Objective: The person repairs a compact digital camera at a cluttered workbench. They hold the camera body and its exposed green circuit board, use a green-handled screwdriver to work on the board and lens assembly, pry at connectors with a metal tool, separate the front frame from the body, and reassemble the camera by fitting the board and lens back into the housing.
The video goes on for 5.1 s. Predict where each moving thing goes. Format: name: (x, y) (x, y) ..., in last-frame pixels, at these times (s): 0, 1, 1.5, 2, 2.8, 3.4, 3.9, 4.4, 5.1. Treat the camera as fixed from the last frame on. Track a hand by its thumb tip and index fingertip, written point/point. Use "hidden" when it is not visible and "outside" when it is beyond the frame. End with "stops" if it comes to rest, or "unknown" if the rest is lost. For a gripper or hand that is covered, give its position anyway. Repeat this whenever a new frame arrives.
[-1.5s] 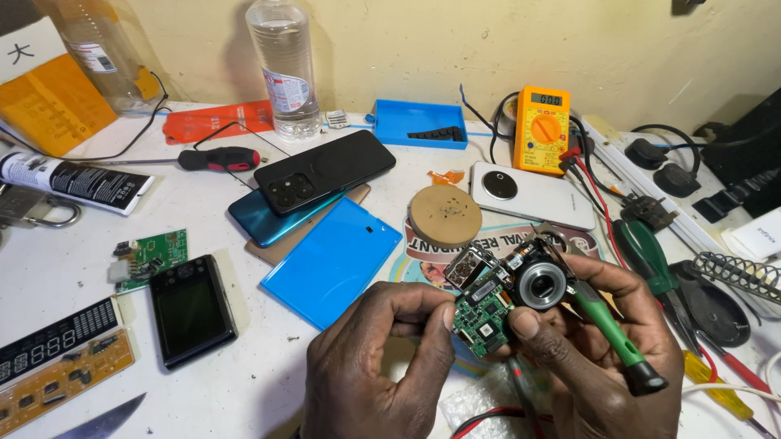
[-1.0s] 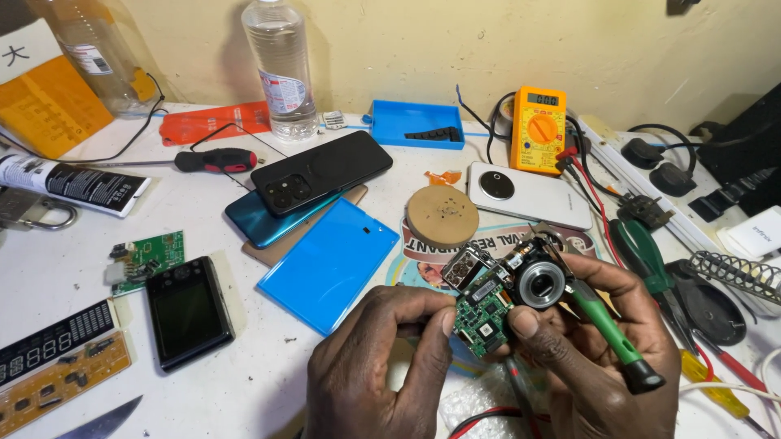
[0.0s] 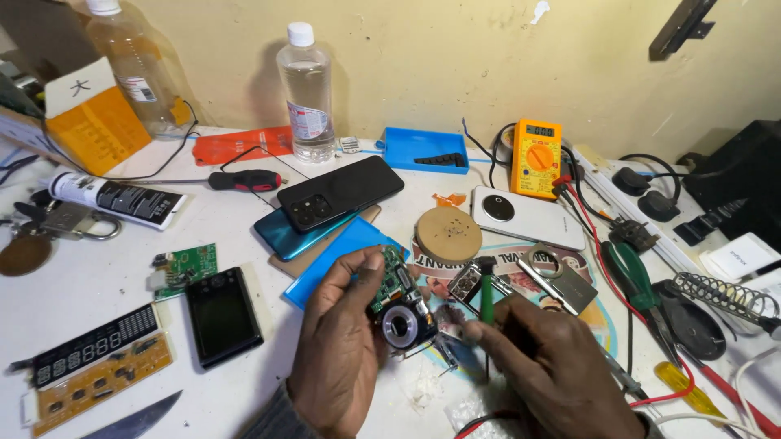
camera body with green circuit board and lens: (398, 300) (447, 296) (450, 284) (455, 295) (454, 294) (459, 295) stops
left hand: (382, 255)/(387, 253) (466, 257)/(459, 233) (471, 256)/(461, 222) (475, 265)/(466, 233) (475, 270)/(460, 229) (480, 272)/(465, 231) stops
right hand: (494, 311)/(494, 317) (499, 268)/(491, 267) (496, 279)/(494, 272) (499, 283)/(499, 280) (502, 283)/(498, 280) (502, 282)/(498, 280) (502, 281)/(498, 279) (505, 277)/(500, 281) (505, 278)/(507, 283)

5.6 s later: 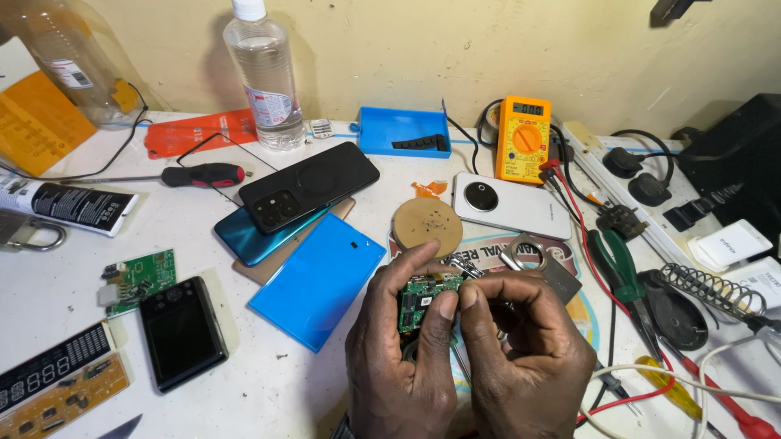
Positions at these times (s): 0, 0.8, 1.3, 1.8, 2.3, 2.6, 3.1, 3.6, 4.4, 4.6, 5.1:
camera body with green circuit board and lens: (430, 310) (424, 308) (423, 309) (422, 310) (414, 308) (421, 319) (422, 335) (429, 333) (409, 319) stops
left hand: (447, 293)/(434, 249) (440, 290)/(429, 245) (438, 291)/(431, 246) (437, 295)/(430, 246) (444, 296)/(430, 252) (428, 297)/(434, 249) (428, 290)/(429, 245) (436, 293)/(430, 254) (427, 316)/(412, 266) (433, 328)/(428, 279) (434, 331)/(430, 276)
right hand: (470, 289)/(476, 293) (472, 289)/(471, 291) (467, 295)/(465, 293) (466, 296)/(464, 289) (465, 307)/(458, 297) (468, 297)/(467, 296) (470, 303)/(457, 284) (479, 296)/(459, 287) (474, 296)/(456, 271) (469, 287)/(446, 290) (458, 297)/(453, 292)

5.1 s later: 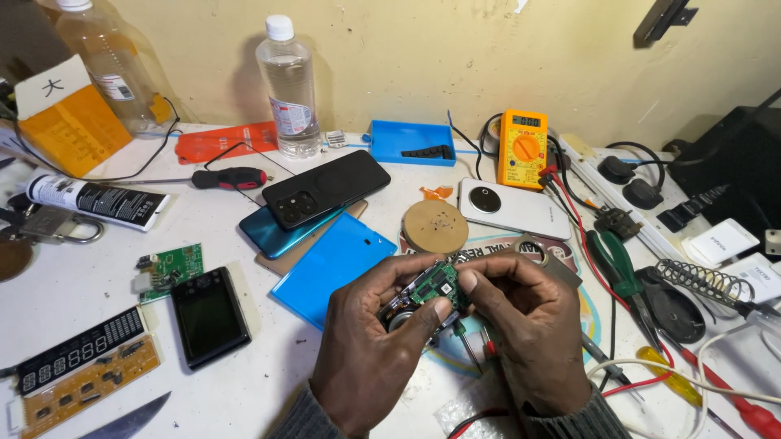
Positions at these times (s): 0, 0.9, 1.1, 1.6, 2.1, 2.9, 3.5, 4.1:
camera body with green circuit board and lens: (422, 300) (386, 243) (384, 246) (411, 261) (421, 265) (422, 286) (413, 277) (400, 304)
silver camera housing frame with screen window: hidden (482, 291) (482, 291) (485, 293) (514, 258) (512, 262) (507, 258) (496, 271)
left hand: (445, 300)/(440, 256) (374, 243)/(370, 199) (370, 246)/(370, 217) (417, 279)/(398, 242) (430, 296)/(409, 232) (433, 280)/(419, 227) (443, 283)/(431, 261) (415, 259)/(416, 250)
right hand: (466, 276)/(461, 273) (524, 243)/(512, 231) (509, 279)/(514, 259) (506, 282)/(510, 287) (546, 248)/(538, 249) (552, 237)/(528, 239) (554, 259)/(524, 238) (527, 250)/(501, 238)

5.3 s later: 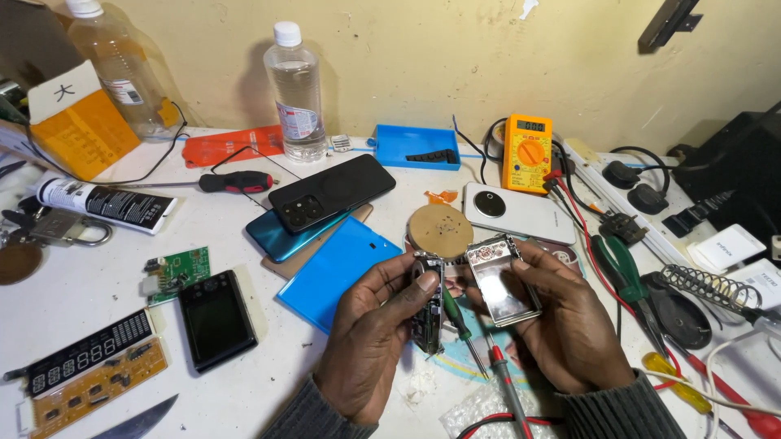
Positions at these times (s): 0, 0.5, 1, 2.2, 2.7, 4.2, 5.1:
camera body with green circuit board and lens: (427, 302) (425, 302) (421, 299) (433, 312) (435, 304) (405, 291) (413, 296)
silver camera housing frame with screen window: (504, 282) (504, 284) (503, 292) hidden hidden (478, 294) (478, 294)
left hand: (429, 278)/(420, 244) (446, 296)/(420, 249) (448, 312)/(422, 255) (450, 293)/(442, 267) (418, 269)/(447, 246) (380, 254)/(410, 238) (392, 265)/(419, 234)
right hand: (513, 267)/(504, 247) (527, 256)/(523, 260) (510, 268)/(504, 237) (472, 287)/(470, 272) (467, 291)/(468, 263) (450, 326)/(475, 330) (463, 291)/(460, 262)

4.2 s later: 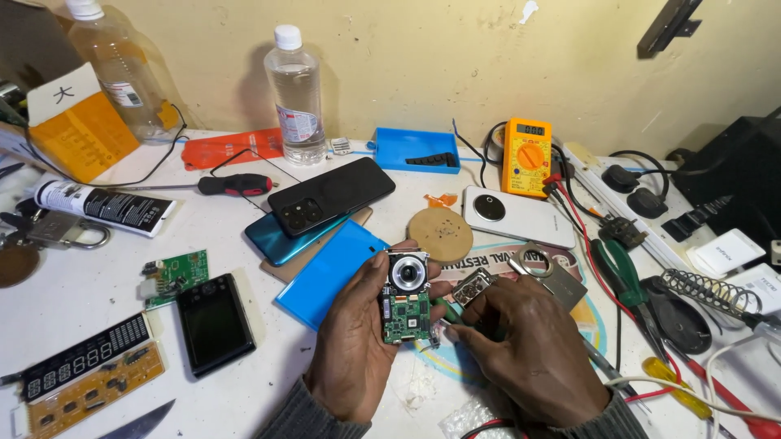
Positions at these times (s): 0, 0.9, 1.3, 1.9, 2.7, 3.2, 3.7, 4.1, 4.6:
camera body with green circuit board and lens: (406, 295) (415, 300) (400, 287) (399, 293) (404, 296) (407, 290) (414, 292) (402, 293) (418, 274)
silver camera housing frame with screen window: (480, 293) (480, 293) (490, 309) (499, 290) (475, 287) (478, 275) (488, 280) stops
left hand: (382, 258)/(411, 241) (394, 269)/(420, 237) (378, 262)/(393, 228) (376, 268)/(376, 244) (374, 265)/(411, 236) (388, 266)/(411, 234) (403, 265)/(414, 240) (381, 260)/(383, 253) (403, 280)/(401, 223)
right hand: (452, 330)/(477, 335) (466, 295)/(462, 266) (502, 300)/(514, 298) (508, 278)/(511, 261) (499, 279)/(490, 283) (513, 271)/(469, 251) (518, 282)/(506, 258) (512, 280)/(498, 264) (521, 274)/(493, 269)

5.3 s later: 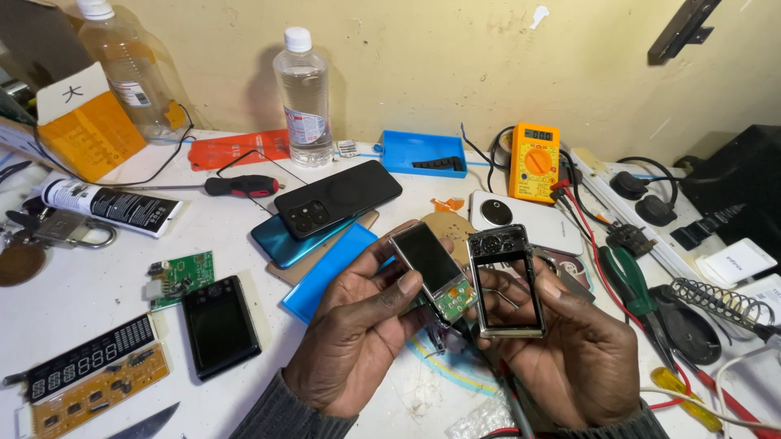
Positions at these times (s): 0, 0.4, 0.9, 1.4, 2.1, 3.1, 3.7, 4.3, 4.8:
camera body with green circuit board and lens: (433, 271) (441, 282) (443, 288) (436, 286) (436, 284) (441, 296) (431, 289) (399, 282) (372, 291)
silver camera housing frame with screen window: (506, 282) (507, 279) (517, 296) (499, 296) (525, 275) (471, 283) (457, 281) (478, 272) (465, 300)
left hand: (418, 278)/(424, 225) (430, 281)/(441, 242) (434, 284)/(440, 242) (432, 275)/(445, 244) (425, 271)/(444, 248) (441, 289)/(448, 268) (432, 278)/(433, 261) (378, 271)/(387, 261) (419, 283)/(392, 260)
right hand: (543, 280)/(499, 249) (545, 283)/(506, 251) (551, 270)/(502, 247) (544, 297)/(482, 236) (528, 272)/(477, 260) (496, 291)/(456, 248) (478, 309)/(456, 268) (486, 311)/(469, 260) (461, 322)/(455, 290)

